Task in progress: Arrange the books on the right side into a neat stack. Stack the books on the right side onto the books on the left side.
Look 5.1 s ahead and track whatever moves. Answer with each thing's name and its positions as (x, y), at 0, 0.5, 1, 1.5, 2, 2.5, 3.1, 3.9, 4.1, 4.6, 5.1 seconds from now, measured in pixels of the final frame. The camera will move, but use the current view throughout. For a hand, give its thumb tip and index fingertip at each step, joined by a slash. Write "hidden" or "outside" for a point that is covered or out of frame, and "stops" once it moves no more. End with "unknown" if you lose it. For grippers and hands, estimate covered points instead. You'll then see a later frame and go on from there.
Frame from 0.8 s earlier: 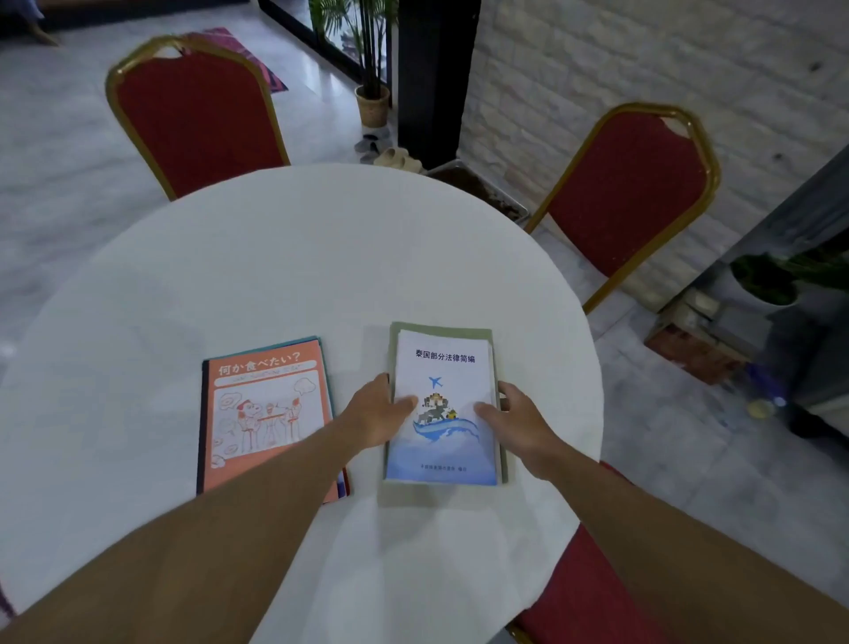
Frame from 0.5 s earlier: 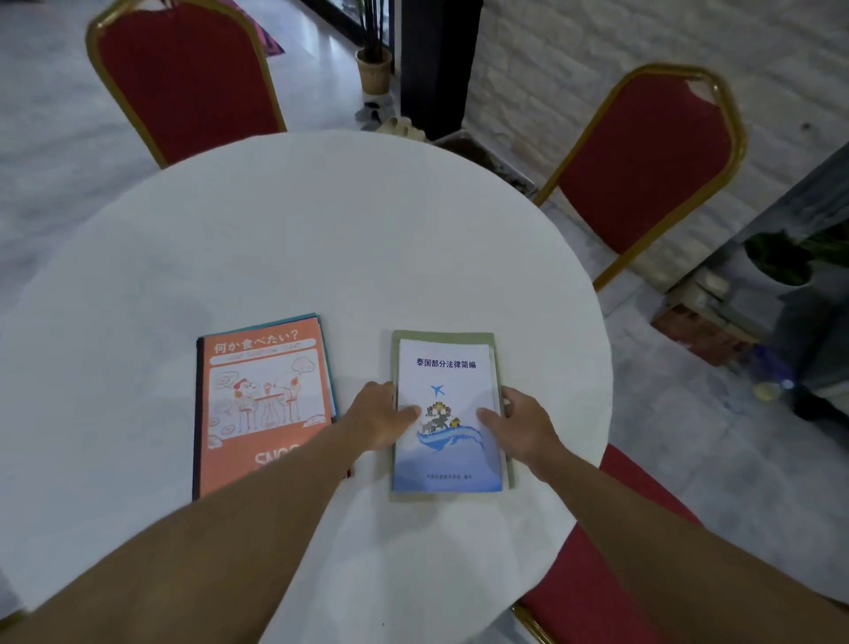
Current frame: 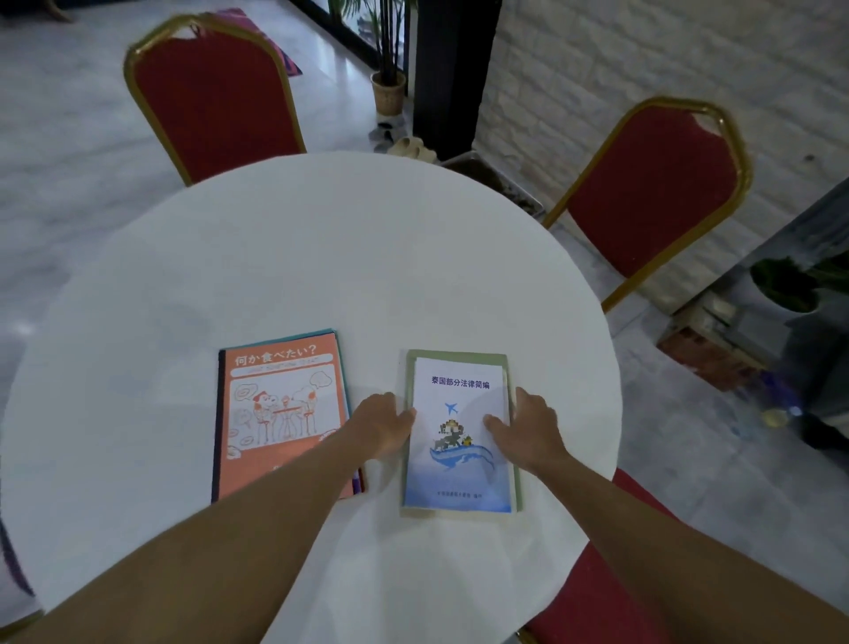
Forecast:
book stack with white and blue cover: (459, 432) (448, 424) (448, 424) (448, 424) (448, 424) (448, 424) (448, 424) (453, 427) (455, 414) (380, 330) (325, 282)
book stack with orange Snoopy cover: (284, 418) (284, 418) (271, 420) (293, 370) (330, 286) (333, 297) stops
left hand: (408, 405)/(388, 399) (261, 405)/(233, 388) (234, 442)/(224, 437) (245, 381)/(240, 379) (291, 285)/(283, 285) (291, 290)/(280, 290) (341, 319)/(331, 316) (419, 405)/(396, 400) (420, 393)/(405, 388) (350, 315)/(344, 317) (299, 272)/(294, 283)
right hand: (486, 416)/(507, 409) (359, 397)/(391, 364) (305, 429)/(334, 414) (326, 376)/(348, 355) (366, 289)/(373, 282) (362, 300)/(388, 293) (418, 316)/(447, 308) (466, 410)/(499, 406) (469, 399)/(501, 392) (409, 327)/(422, 319) (351, 276)/(368, 281)

